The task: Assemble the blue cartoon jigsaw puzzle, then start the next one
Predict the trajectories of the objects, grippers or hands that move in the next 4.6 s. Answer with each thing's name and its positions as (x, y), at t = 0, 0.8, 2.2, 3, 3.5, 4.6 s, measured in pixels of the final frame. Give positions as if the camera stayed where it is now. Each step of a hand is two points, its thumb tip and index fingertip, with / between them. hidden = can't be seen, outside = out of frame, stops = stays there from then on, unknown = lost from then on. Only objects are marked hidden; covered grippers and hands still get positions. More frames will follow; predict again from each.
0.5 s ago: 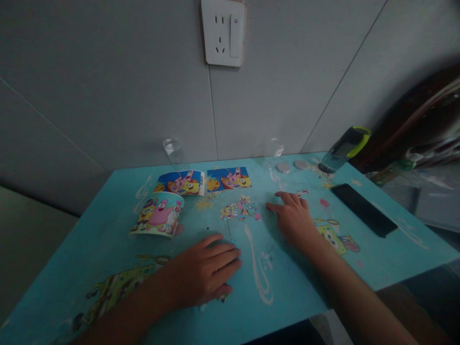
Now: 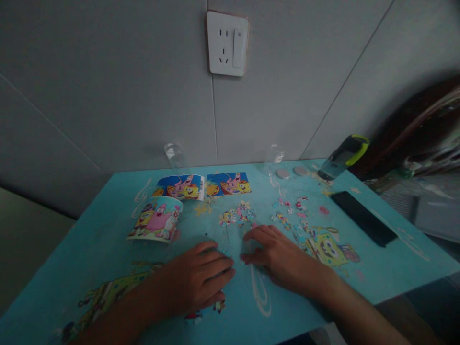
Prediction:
red jigsaw piece: (243, 258) (237, 275) stops
left hand: (223, 291)/(235, 275) (228, 302)/(240, 281) (226, 304)/(239, 282) (226, 305)/(239, 282) (226, 305)/(240, 282) (223, 300)/(239, 281)
right hand: (259, 261)/(243, 264) (285, 228)/(259, 209) (299, 216)/(281, 213) (303, 219)/(284, 218) (297, 225)/(274, 220) (287, 221)/(285, 206)

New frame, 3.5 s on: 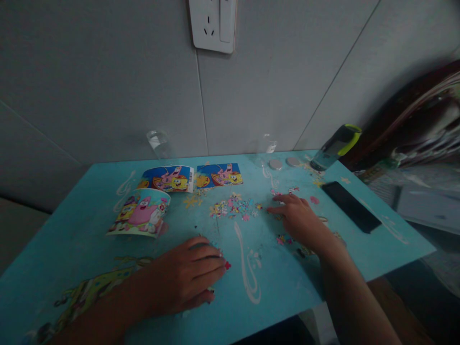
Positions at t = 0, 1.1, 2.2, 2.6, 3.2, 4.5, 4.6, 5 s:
yellow and pink jigsaw piece: (280, 239) (280, 239) (280, 239) (276, 217) (272, 213) stops
right hand: (288, 215)/(266, 211) (278, 211)/(277, 196) (291, 229)/(279, 217) (279, 227)/(271, 221) (282, 239)/(279, 237) (290, 239)/(290, 238) (290, 238)/(290, 238) (292, 236)/(293, 237)

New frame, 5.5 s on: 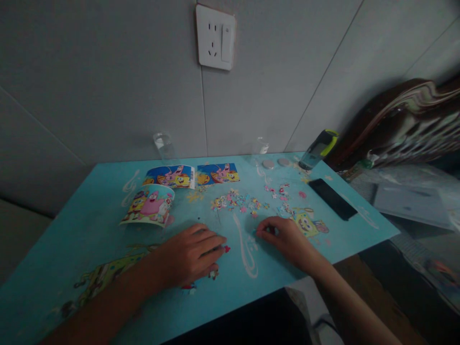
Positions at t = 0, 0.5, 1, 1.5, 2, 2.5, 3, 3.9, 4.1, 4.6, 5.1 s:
teal and purple jigsaw piece: (256, 233) (231, 236) stops
teal jigsaw piece: hidden hidden (281, 208) (281, 207) (242, 238) (237, 247) stops
pink jigsaw piece: hidden hidden hidden hidden hidden hidden hidden (285, 198) (284, 196) (243, 223) (243, 223)
left hand: (215, 262)/(224, 253) (216, 258)/(228, 250) (215, 254)/(230, 248) (209, 249)/(227, 246) stops
right hand: (259, 233)/(257, 235) (285, 213)/(282, 213) (282, 210)/(281, 209) (281, 209)/(281, 210) (251, 240)/(245, 242) (288, 200)/(286, 197) unknown

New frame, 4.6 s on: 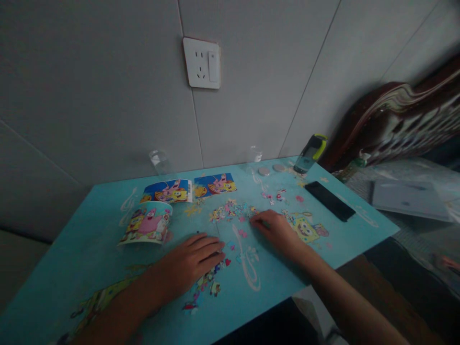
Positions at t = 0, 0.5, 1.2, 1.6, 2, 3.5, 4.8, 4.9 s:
right hand: (258, 222)/(251, 222) (275, 202)/(275, 199) (277, 201)/(273, 199) (270, 212)/(260, 208) (269, 211)/(256, 203) (267, 207)/(262, 204) (249, 229)/(239, 217) (246, 230)/(235, 216)

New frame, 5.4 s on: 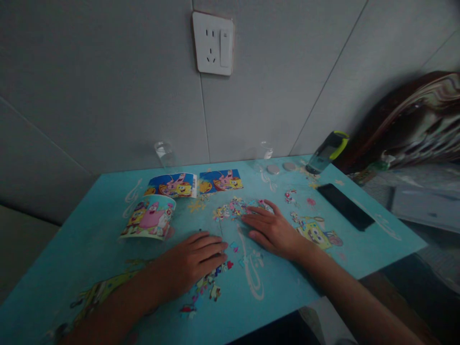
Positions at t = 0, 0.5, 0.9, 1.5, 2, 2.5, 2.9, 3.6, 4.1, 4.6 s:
magenta and white jigsaw piece: (288, 196) (292, 199) (288, 196) (278, 196) (269, 203) stops
multicolored jigsaw piece: hidden hidden hidden hidden hidden hidden hidden (286, 195) (260, 225) (234, 281)
right hand: (252, 234)/(241, 221) (285, 198)/(282, 195) (288, 196)/(289, 195) (283, 198)/(281, 198) (276, 205)/(274, 204) (276, 207)/(273, 206) (283, 204)/(281, 202) (287, 194)/(289, 194) (264, 227)/(261, 226) (250, 248)/(248, 245)

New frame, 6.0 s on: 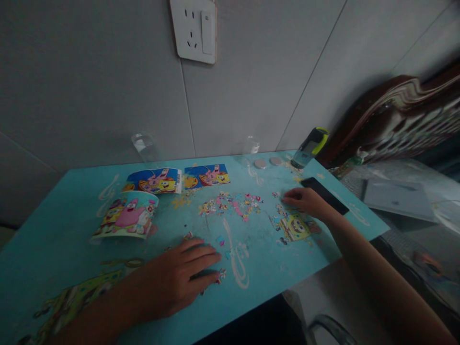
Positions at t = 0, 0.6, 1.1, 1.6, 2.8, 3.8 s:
dark red and teal jigsaw piece: (283, 198) (268, 216) (238, 255) (241, 269) stops
whitish jigsaw piece: hidden hidden (279, 210) (279, 210) (279, 210) (250, 235)
left hand: (205, 279)/(222, 277) (205, 285)/(219, 280) (203, 283)/(214, 272) (215, 289)/(231, 264) (208, 278)/(223, 255) (211, 279)/(223, 254)
right hand: (285, 201)/(286, 200) (270, 218)/(271, 217) (240, 258)/(238, 258) (277, 220)/(275, 217) (280, 217)/(281, 217) (256, 231)/(254, 229)

